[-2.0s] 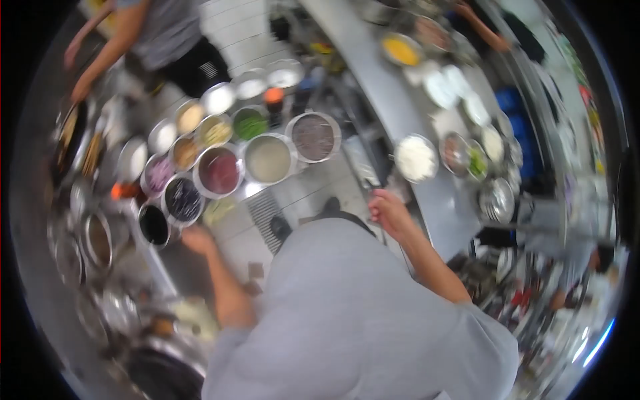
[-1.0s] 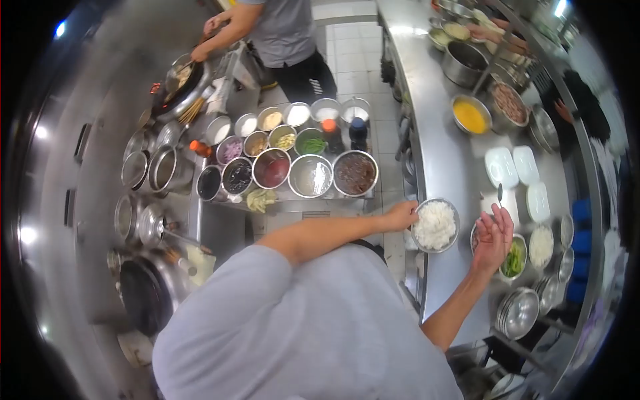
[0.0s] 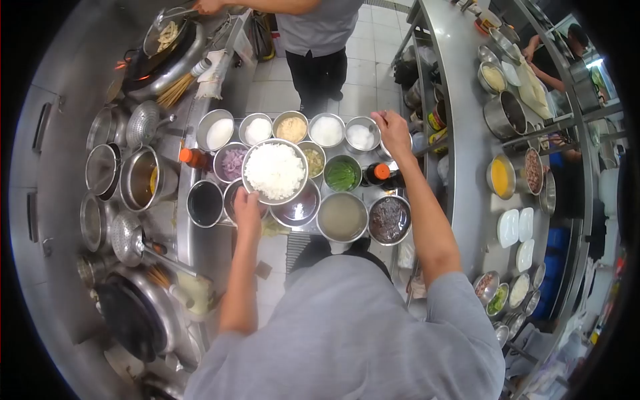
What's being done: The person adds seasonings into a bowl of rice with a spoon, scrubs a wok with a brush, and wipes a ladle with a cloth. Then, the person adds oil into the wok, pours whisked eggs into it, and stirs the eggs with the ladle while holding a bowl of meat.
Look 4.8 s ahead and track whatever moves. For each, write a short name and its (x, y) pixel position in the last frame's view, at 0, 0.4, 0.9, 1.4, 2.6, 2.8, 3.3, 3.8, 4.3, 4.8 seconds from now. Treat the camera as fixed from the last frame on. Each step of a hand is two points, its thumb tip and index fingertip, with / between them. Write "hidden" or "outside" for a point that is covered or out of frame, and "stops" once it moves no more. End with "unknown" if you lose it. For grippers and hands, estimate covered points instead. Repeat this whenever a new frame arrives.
metal bowl of white rice: (275, 171) (291, 153) (286, 145) (280, 141) (275, 131) (276, 131) (274, 131) (281, 131) (284, 128) (222, 159)
small metal spoon: (373, 124) (355, 119) (349, 126) (347, 125) (342, 125) (341, 125) (347, 126) (345, 128) (352, 114) (300, 121)
left hand: (254, 191)/(257, 186) (271, 175)/(270, 176) (272, 167)/(270, 170) (268, 164)/(266, 167) (263, 154)/(260, 158) (263, 154)/(259, 159) (265, 154)/(260, 159) (269, 152)/(265, 157) (277, 146)/(274, 150) (224, 186)/(224, 191)
right hand: (376, 111)/(379, 111) (368, 108)/(365, 111) (354, 116)/(355, 116) (365, 119)/(361, 120) (355, 118)/(354, 118) (353, 121)/(352, 120) (371, 121)/(367, 122) (371, 130)/(370, 129) (363, 106)/(359, 104) (309, 109)/(310, 109)

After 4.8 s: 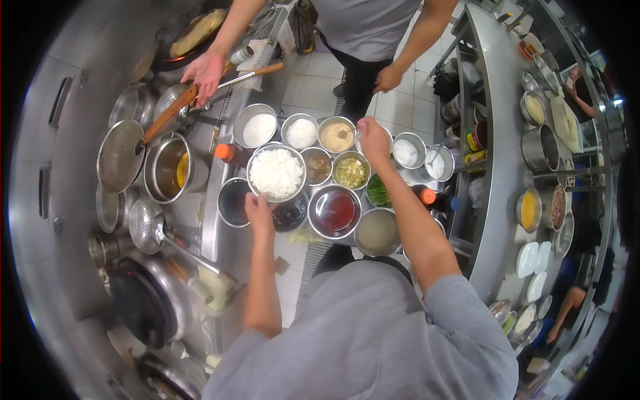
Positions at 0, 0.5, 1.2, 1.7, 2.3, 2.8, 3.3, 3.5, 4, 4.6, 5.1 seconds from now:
metal bowl of white rice: (276, 172) (298, 164) (298, 149) (295, 154) (292, 156) (322, 139) (355, 152) (354, 156) (366, 156) (360, 160) (369, 156)
small metal spoon: (351, 132) (357, 132) (358, 125) (355, 126) (359, 134) (385, 119) (421, 147) (419, 147) (426, 144) (419, 144) (429, 141)
left hand: (263, 191)/(263, 196) (281, 181)/(280, 186) (282, 164)/(280, 168) (279, 170)/(277, 174) (276, 172)/(274, 177) (301, 154)/(298, 158) (336, 165)/(331, 168) (336, 168)/(333, 171) (348, 168)/(344, 172) (338, 173)/(337, 173) (352, 168)/(350, 169)
right hand: (363, 121)/(363, 121) (371, 122)/(369, 123) (386, 119)/(381, 119) (369, 122)/(367, 121) (376, 126)/(372, 127) (403, 118)/(400, 115) (441, 141)/(434, 141) (437, 142)/(431, 141) (440, 141)/(435, 139) (440, 143)/(436, 142) (461, 145)/(454, 141)

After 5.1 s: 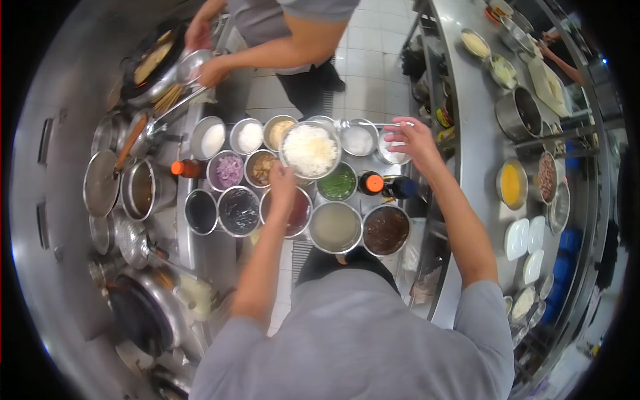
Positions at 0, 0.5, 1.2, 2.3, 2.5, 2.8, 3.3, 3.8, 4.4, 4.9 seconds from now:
metal bowl of white rice: (309, 150) (296, 158) (299, 162) (299, 160) (309, 154) (307, 158) (236, 202) (386, 277) (448, 348) (445, 345)
small metal spoon: (366, 124) (382, 134) (372, 130) (377, 127) (367, 128) (381, 134) (328, 137) (354, 192) hidden hidden
left hand: (293, 165)/(291, 166) (279, 176)/(276, 179) (280, 179)/(279, 181) (280, 177)/(279, 178) (291, 169)/(290, 166) (289, 172)/(286, 174) (223, 220)/(223, 225) (356, 271)/(352, 270) (445, 339)/(443, 334) (319, 331)/(310, 315)
right hand: (404, 121)/(396, 119) (388, 122)/(384, 123) (392, 123)/(388, 124) (402, 130)/(396, 127) (406, 125)/(398, 122) (406, 130)/(400, 128) (336, 126)/(338, 122) (521, 372)/(516, 366) outside (385, 364)/(379, 361)

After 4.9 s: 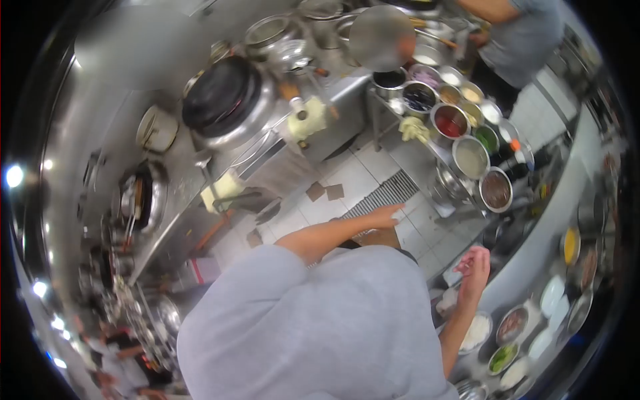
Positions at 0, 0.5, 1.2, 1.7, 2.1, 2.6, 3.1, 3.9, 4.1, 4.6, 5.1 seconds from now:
long steel ladle with wooden grip: (303, 80) (303, 80) (303, 80) (307, 73) (277, 33) (268, 39) (233, 62) (238, 72) (272, 72) (265, 78) (265, 78)
bamboo wok brush: (294, 100) (294, 100) (294, 100) (294, 100) (294, 100) (294, 100) (294, 100) (294, 100) (294, 100) (293, 99) (285, 80)
left hand: (398, 221)/(404, 202) (275, 200)/(275, 197) (288, 182)/(288, 177) (231, 145)/(227, 138) (214, 132)/(212, 125) (220, 149)/(217, 144) (210, 179)/(208, 171) (204, 231)/(202, 226) (209, 226)/(208, 221) (213, 142)/(209, 132) (225, 122)/(214, 109)
right hand: (481, 248)/(474, 246) (340, 162)/(339, 154) (348, 119)/(353, 116) (300, 84)/(302, 84) (270, 46)/(274, 48) (267, 39)/(264, 41) (242, 58)/(240, 65) (255, 94)/(259, 81) (287, 91)/(292, 77) (289, 106)/(297, 92) (273, 95)/(280, 86)

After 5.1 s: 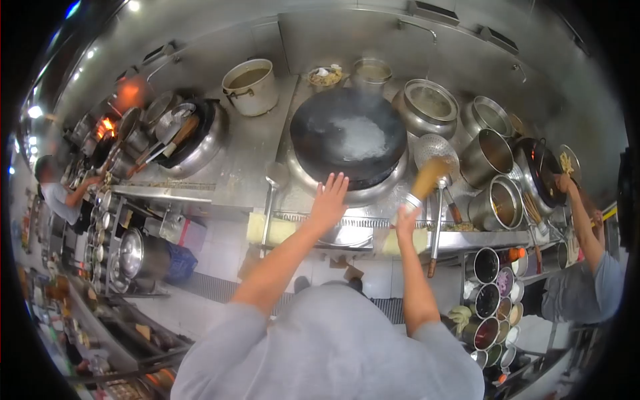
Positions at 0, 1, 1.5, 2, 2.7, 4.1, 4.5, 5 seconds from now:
bamboo wok brush: (421, 190) (375, 134) (373, 162) (371, 151) (348, 111) (356, 168) (318, 129) (345, 146)
left hand: (346, 199)/(346, 174) (204, 260)/(202, 251) (228, 249)/(228, 239) (223, 263)/(223, 255) (237, 265)/(238, 256) (221, 275)/(222, 269) (269, 235)/(273, 225) (333, 192)/(338, 176)
right hand: (405, 204)/(418, 203) (369, 142)/(379, 130) (373, 168)/(380, 162) (378, 158)/(386, 147) (343, 126)/(355, 113) (365, 169)/(367, 163) (327, 140)/(331, 141) (351, 156)/(362, 147)

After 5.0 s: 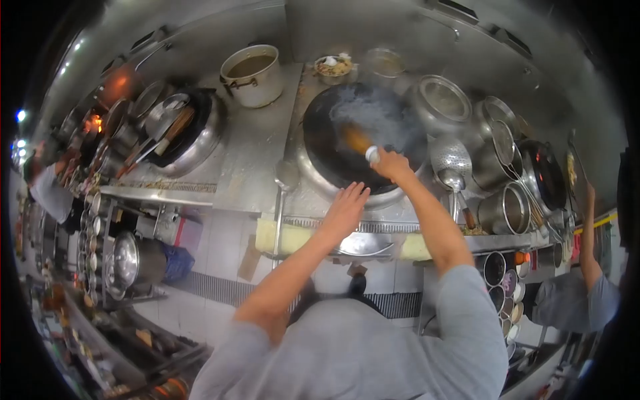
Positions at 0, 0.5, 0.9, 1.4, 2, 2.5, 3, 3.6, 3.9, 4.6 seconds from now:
bamboo wok brush: (364, 147) (365, 155) (381, 141) (419, 162) (378, 151) (399, 155) (365, 149) (354, 105) (367, 135) (378, 100)
left hand: (361, 204)/(367, 187) (378, 197)/(381, 190) (381, 198)/(387, 187) (381, 197)/(385, 183) (391, 194)/(392, 190) (380, 192)/(377, 194) (337, 185)/(337, 174) (333, 189)/(335, 171) (340, 194)/(342, 174) (345, 208)/(354, 186)
right hand: (375, 161)/(385, 150) (381, 172)/(390, 151) (390, 159)/(400, 139) (441, 169)/(443, 149) (395, 166)/(405, 145) (410, 168)/(416, 149) (373, 162)/(381, 150) (355, 129)/(366, 125) (373, 154)/(382, 145) (366, 117)/(383, 106)

